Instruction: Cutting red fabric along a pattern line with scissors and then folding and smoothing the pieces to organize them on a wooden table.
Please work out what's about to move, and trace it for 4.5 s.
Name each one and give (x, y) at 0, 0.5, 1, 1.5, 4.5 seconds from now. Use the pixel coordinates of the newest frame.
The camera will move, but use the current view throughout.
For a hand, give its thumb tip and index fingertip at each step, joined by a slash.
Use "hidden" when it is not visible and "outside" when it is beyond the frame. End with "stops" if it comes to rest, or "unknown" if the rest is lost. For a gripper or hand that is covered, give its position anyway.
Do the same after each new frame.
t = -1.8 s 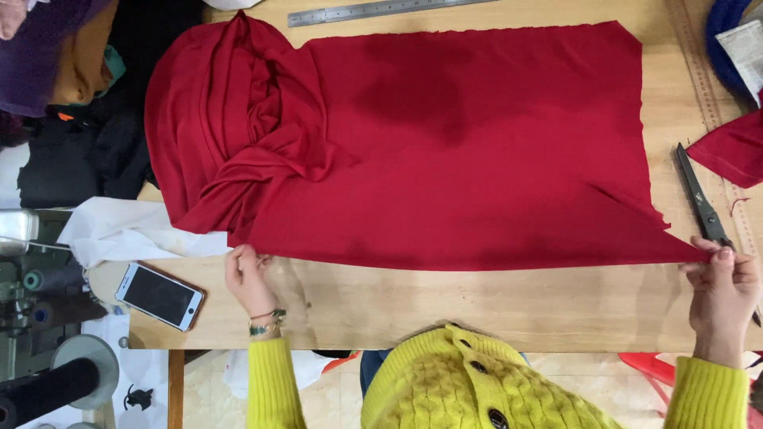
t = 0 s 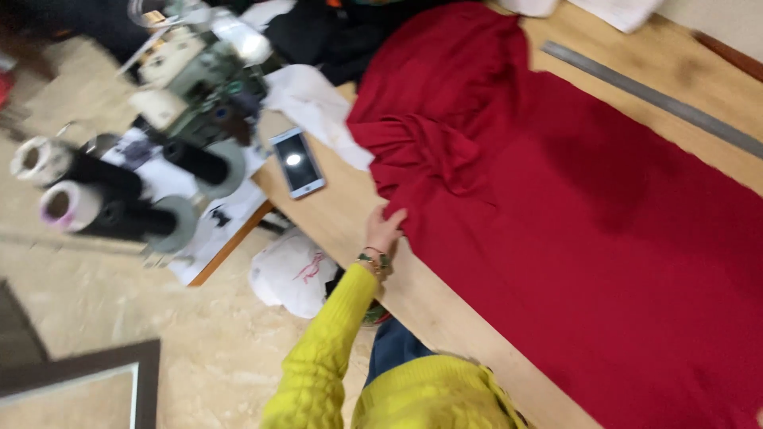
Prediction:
left hand: (410, 207)/(395, 204) (396, 206)/(379, 200) (548, 294)/(560, 284) (621, 341)/(634, 340) (424, 195)/(434, 214)

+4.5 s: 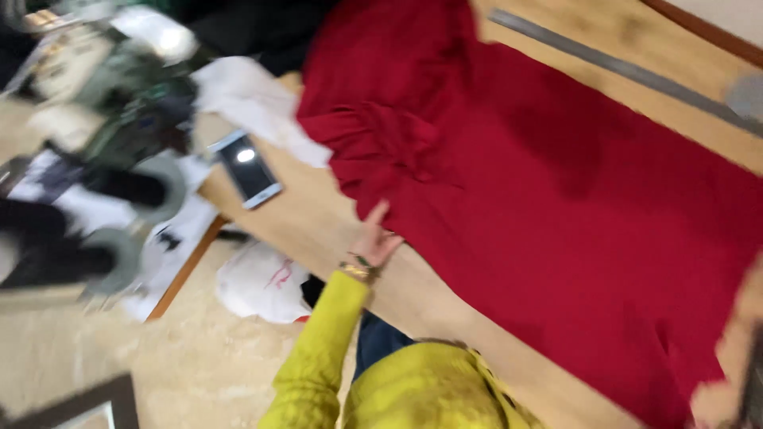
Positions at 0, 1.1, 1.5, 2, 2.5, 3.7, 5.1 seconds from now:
large red fabric: (525, 191) (565, 86) (535, 154) (497, 186) (500, 185) (515, 173) (513, 188)
right hand: (655, 396)/(684, 393) outside (748, 356)/(747, 351) (693, 413)/(694, 408) (708, 336)/(719, 338) (661, 354)/(683, 350) (686, 401)/(691, 415)

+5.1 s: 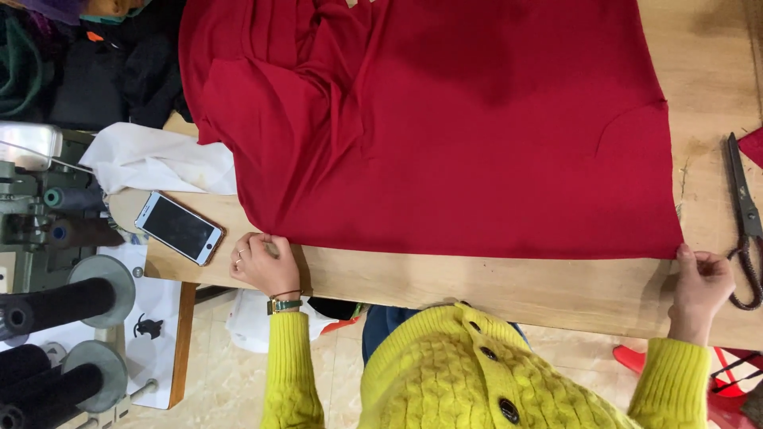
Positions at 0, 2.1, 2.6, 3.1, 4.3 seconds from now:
large red fabric: (435, 125) (440, 155) (434, 104) (428, 52) (424, 114)
left hand: (273, 239)/(272, 241) (302, 140)/(295, 149) unknown

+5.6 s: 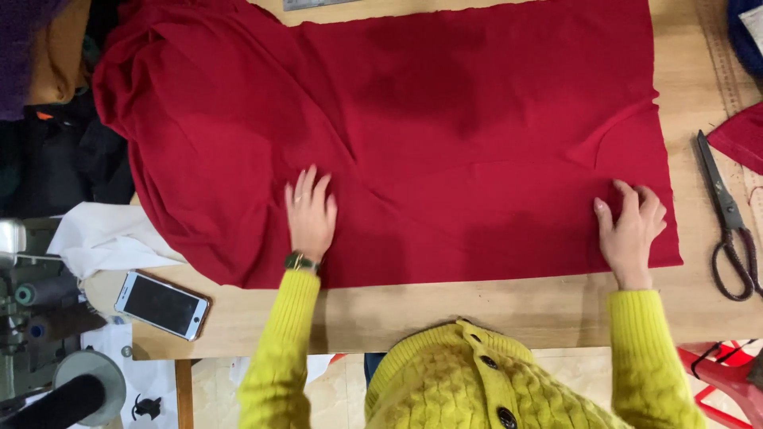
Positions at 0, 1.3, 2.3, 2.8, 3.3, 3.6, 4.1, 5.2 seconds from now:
large red fabric: (387, 149) (369, 149) (374, 156) (376, 153) (374, 152) (379, 149) (386, 157) (403, 160)
left hand: (326, 197)/(321, 174) (347, 234)/(329, 206) (360, 227)/(336, 204) (336, 257)/(303, 240) (501, 245)/(492, 211) (501, 220)/(487, 189) (390, 218)/(358, 205) (337, 245)/(302, 239)
right hand: (599, 202)/(617, 183) (609, 146)/(623, 124) (518, 218)/(530, 193) (671, 255)/(694, 240) (650, 151)/(652, 130) (654, 124)/(661, 116) (668, 105)/(683, 108) (627, 198)/(641, 165)

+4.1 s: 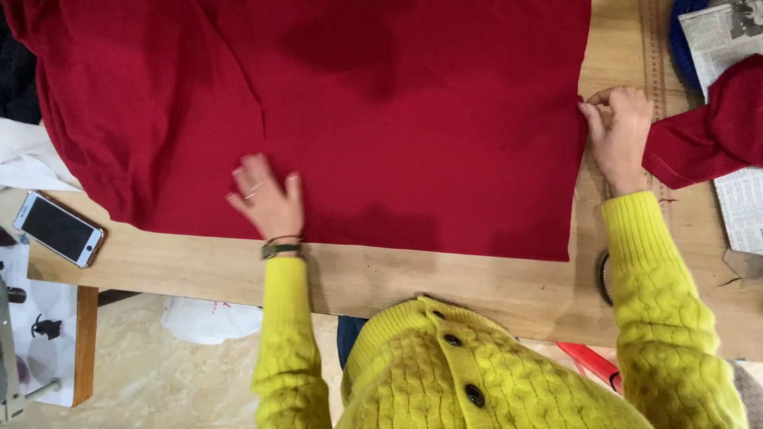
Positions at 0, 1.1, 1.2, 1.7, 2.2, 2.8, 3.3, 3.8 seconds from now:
large red fabric: (316, 119) (332, 125) (333, 122) (318, 113) stops
clear plastic ruler: (656, 107) (656, 107) (656, 107) (656, 107) (657, 172) (684, 141) (627, 162) (405, 200)
left hand: (294, 177)/(260, 158) (237, 196)/(201, 185) (225, 193)/(188, 184) (284, 185)/(260, 156) (430, 271)/(427, 228) (453, 281)/(444, 240) (477, 281)/(479, 249) (463, 263)/(478, 257)
right hand: (580, 101)/(592, 107) (516, 189)/(537, 158) (517, 189)/(541, 158) (549, 209)/(581, 189) (656, 257)/(674, 248) (679, 234)/(675, 226) (598, 295)/(605, 275) (526, 312)/(538, 284)

